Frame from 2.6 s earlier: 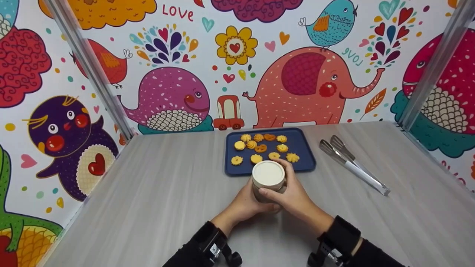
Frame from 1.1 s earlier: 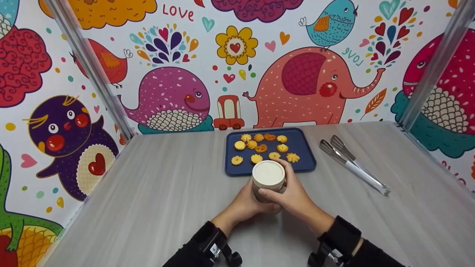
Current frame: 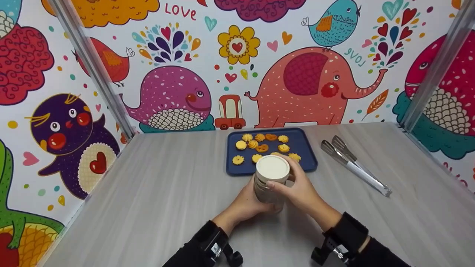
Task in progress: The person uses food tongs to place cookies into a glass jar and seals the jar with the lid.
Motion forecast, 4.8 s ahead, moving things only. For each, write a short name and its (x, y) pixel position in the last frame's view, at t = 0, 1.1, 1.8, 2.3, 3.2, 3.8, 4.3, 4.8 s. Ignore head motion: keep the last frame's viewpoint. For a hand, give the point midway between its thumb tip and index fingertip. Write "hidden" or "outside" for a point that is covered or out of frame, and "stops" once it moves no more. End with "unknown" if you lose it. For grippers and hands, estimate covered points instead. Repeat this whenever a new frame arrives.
cream jar lid: (272, 168) (297, 155) (295, 159) (296, 172) (301, 184) (303, 185) stops
right hand: (272, 171) (293, 154) (293, 161) (293, 174) (297, 190) (297, 188) (334, 157) (357, 166)

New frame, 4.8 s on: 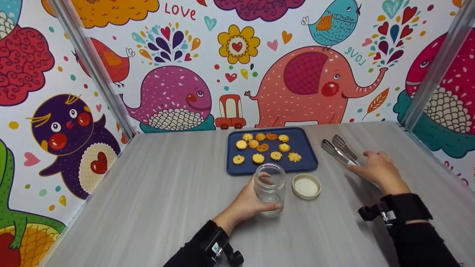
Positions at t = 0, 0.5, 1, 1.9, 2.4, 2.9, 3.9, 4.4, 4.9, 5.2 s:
metal food tongs: (351, 160) (354, 163) (355, 163) (350, 153) (334, 156) (323, 162) (318, 165) (320, 164) (322, 157) (320, 153)
star-shaped swirl cookie: (295, 157) (295, 157) (295, 157) (295, 157) (295, 157) (295, 157) (295, 157) (295, 155) (296, 148) (293, 143)
right hand: (357, 165) (355, 172) (357, 169) (349, 161) (331, 163) (322, 169) (317, 170) (317, 171) (319, 165) (318, 160)

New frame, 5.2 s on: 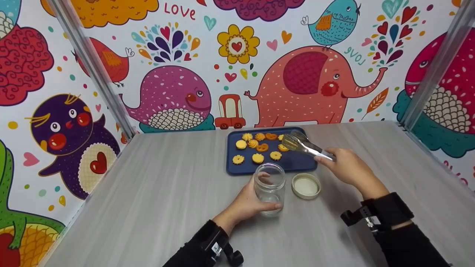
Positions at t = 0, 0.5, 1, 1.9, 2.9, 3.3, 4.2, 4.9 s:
metal food tongs: (320, 153) (311, 149) (305, 160) (304, 170) (303, 168) (303, 164) (308, 155) (301, 162)
star-shaped swirl cookie: (292, 142) (282, 138) (274, 151) (271, 171) (270, 197) stops
right hand: (317, 160) (311, 160) (308, 171) (306, 180) (304, 179) (305, 175) (308, 163) (305, 170)

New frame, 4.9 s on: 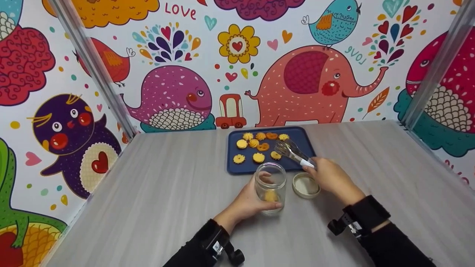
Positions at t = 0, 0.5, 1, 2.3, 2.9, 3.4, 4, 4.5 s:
metal food tongs: (302, 161) (297, 162) (295, 163) (300, 164) (307, 154) (312, 145) (307, 147) (304, 162)
round yellow ridged cookie: (276, 155) (276, 155) (276, 155) (282, 157) (285, 146) (288, 132) (279, 135) (273, 156)
right hand: (305, 169) (300, 167) (300, 172) (304, 171) (310, 158) (314, 156) (313, 160) (311, 174)

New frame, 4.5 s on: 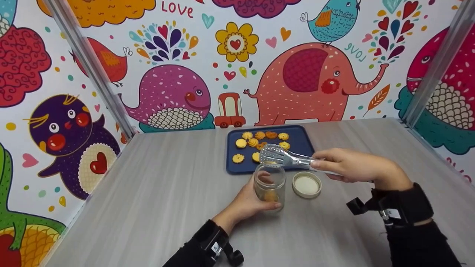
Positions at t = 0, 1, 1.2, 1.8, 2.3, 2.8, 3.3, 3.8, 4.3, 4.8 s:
metal food tongs: (304, 161) (302, 166) (302, 166) (301, 166) (310, 146) (317, 139) (317, 145) (315, 151) (304, 149) (303, 149)
round yellow ridged cookie: (272, 156) (271, 166) (271, 167) (267, 198) stops
right hand: (311, 174) (308, 176) (308, 176) (307, 176) (312, 156) (318, 151) (319, 155) (318, 157) (307, 154) (306, 155)

